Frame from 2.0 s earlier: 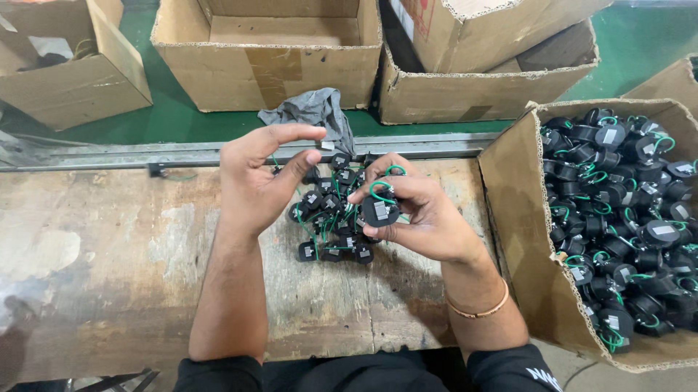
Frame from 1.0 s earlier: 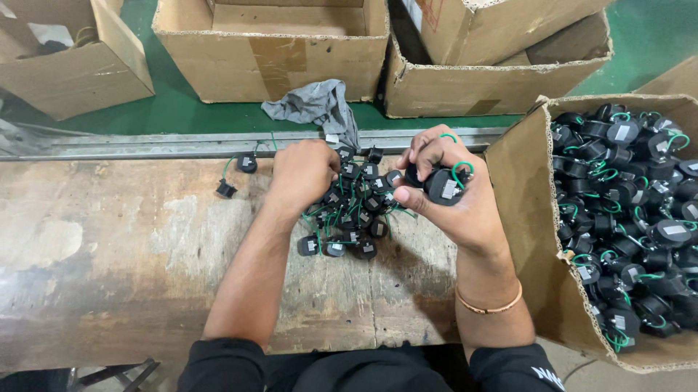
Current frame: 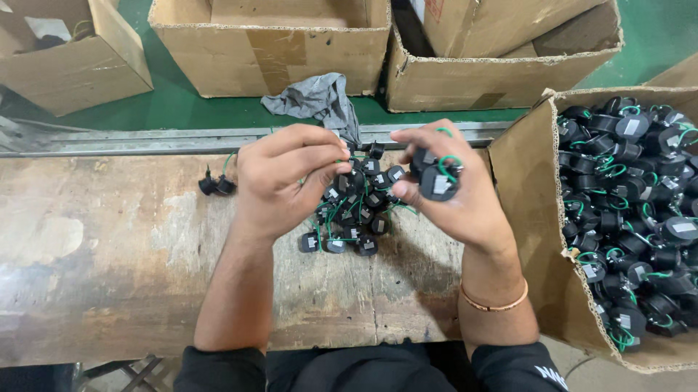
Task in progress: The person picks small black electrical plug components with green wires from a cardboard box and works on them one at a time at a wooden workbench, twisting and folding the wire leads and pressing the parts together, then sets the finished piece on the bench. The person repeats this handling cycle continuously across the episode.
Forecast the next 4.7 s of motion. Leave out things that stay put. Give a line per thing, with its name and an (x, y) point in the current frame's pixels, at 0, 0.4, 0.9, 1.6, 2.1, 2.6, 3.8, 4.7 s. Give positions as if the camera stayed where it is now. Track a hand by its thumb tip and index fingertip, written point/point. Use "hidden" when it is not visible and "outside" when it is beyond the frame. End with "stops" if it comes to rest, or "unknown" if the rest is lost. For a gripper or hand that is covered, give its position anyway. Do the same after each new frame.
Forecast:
bunch of black plug components with green wires: (435, 179) (388, 215) (405, 199) (470, 165) (409, 164) (419, 175) hidden hidden
black plug component with green wire: hidden (354, 208) (374, 188) (472, 144) (412, 141) (405, 151) hidden hidden
black plug component with green wire: hidden hidden hidden hidden (341, 178) (378, 182) hidden hidden
black plug component with green wire: (245, 159) (245, 159) (245, 159) (245, 159) (245, 159) (245, 159) hidden (365, 189)
left hand: (345, 165)/(342, 156) (355, 169)/(356, 158) (377, 173)/(368, 157) (296, 179)/(298, 167) (323, 149)/(323, 144) (363, 172)/(366, 159) (292, 169)/(281, 136) (345, 161)/(344, 148)
right hand: (387, 195)/(394, 149) (349, 238)/(352, 198) (372, 204)/(371, 165) (449, 173)/(460, 137) (410, 167)/(404, 125) (384, 185)/(401, 134) outside (368, 215)/(375, 141)

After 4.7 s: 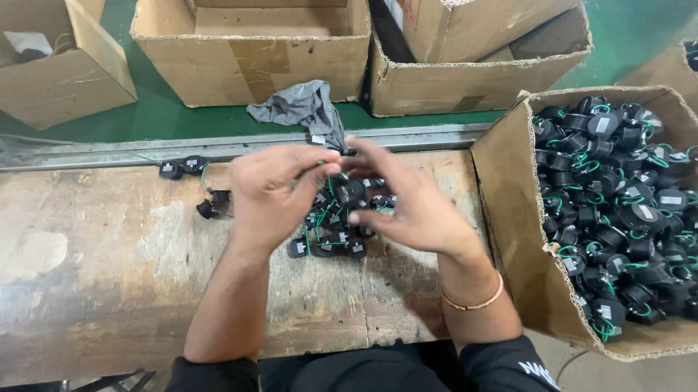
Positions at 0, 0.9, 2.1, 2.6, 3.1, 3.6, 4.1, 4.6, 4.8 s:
black plug component with green wire: (350, 193) (365, 210) (384, 199) (390, 190) (392, 192) (394, 193) stops
black plug component with green wire: hidden hidden (361, 202) (365, 197) (362, 190) (369, 186) (371, 193) (367, 202) (370, 199)
left hand: (331, 166)/(329, 153) (374, 201)/(363, 179) (361, 177)/(361, 168) (362, 187)/(340, 169) (363, 180)/(345, 172) (356, 183)/(337, 158) (365, 207)/(358, 175) (364, 183)/(357, 173) (364, 183)/(365, 169)
right hand: (355, 218)/(360, 145) (352, 236)/(341, 193) (351, 220)/(354, 188) (355, 206)/(362, 176) (356, 200)/(358, 170) (360, 201)/(365, 168) (364, 211)/(359, 172) (356, 218)/(357, 180) (364, 214)/(361, 176)

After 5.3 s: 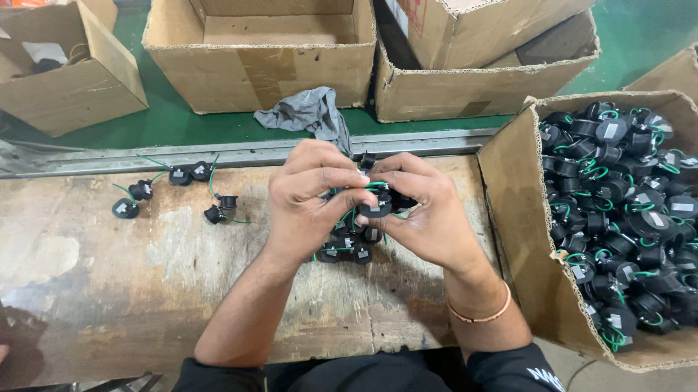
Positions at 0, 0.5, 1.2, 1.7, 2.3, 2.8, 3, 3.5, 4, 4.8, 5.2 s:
black plug component with green wire: (402, 200) (402, 198) (407, 198) (407, 196) (570, 134) hidden hidden hidden hidden hidden hidden
black plug component with green wire: (375, 204) (374, 200) (379, 201) (381, 198) (600, 127) hidden hidden hidden hidden hidden hidden
black plug component with green wire: hidden hidden hidden hidden hidden (313, 157) (331, 170) (373, 210) (381, 212) (376, 215) (395, 231)
left hand: (372, 198)/(362, 183) (369, 192)/(362, 183) (378, 188)/(371, 182) (376, 188)/(371, 179) (327, 170)/(325, 151) (320, 167)/(323, 151) (348, 171)/(344, 152) (363, 199)/(371, 193) (372, 237)/(369, 210) (368, 198)/(355, 169) (329, 169)/(327, 139)
right hand: (361, 221)/(368, 186) (359, 222)/(367, 184) (366, 220)/(372, 187) (368, 210)/(373, 180) (602, 137)/(628, 123) (692, 151)/outside (555, 143)/(612, 100) (357, 228)/(353, 190) (364, 229)/(363, 199) (358, 236)/(361, 195) (381, 273)/(366, 221)

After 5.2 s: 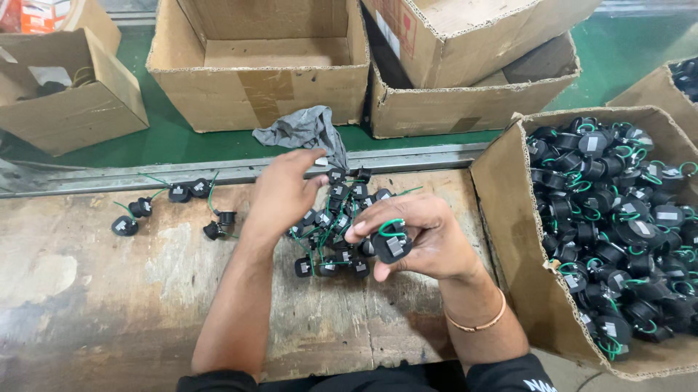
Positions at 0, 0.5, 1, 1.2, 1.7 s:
black plug component with green wire: (392, 244) (411, 256) (392, 207) (393, 210) (395, 217)
black plug component with green wire: hidden hidden (329, 228) (355, 240) (373, 217)
left hand: (326, 184)/(324, 155) (338, 204)/(336, 201) (318, 203)/(327, 194) (341, 214)/(354, 209) (367, 226)/(351, 209)
right hand: (379, 285)/(363, 234) (407, 300)/(376, 244) (367, 220)/(364, 178) (345, 259)/(341, 211) (362, 230)/(362, 200)

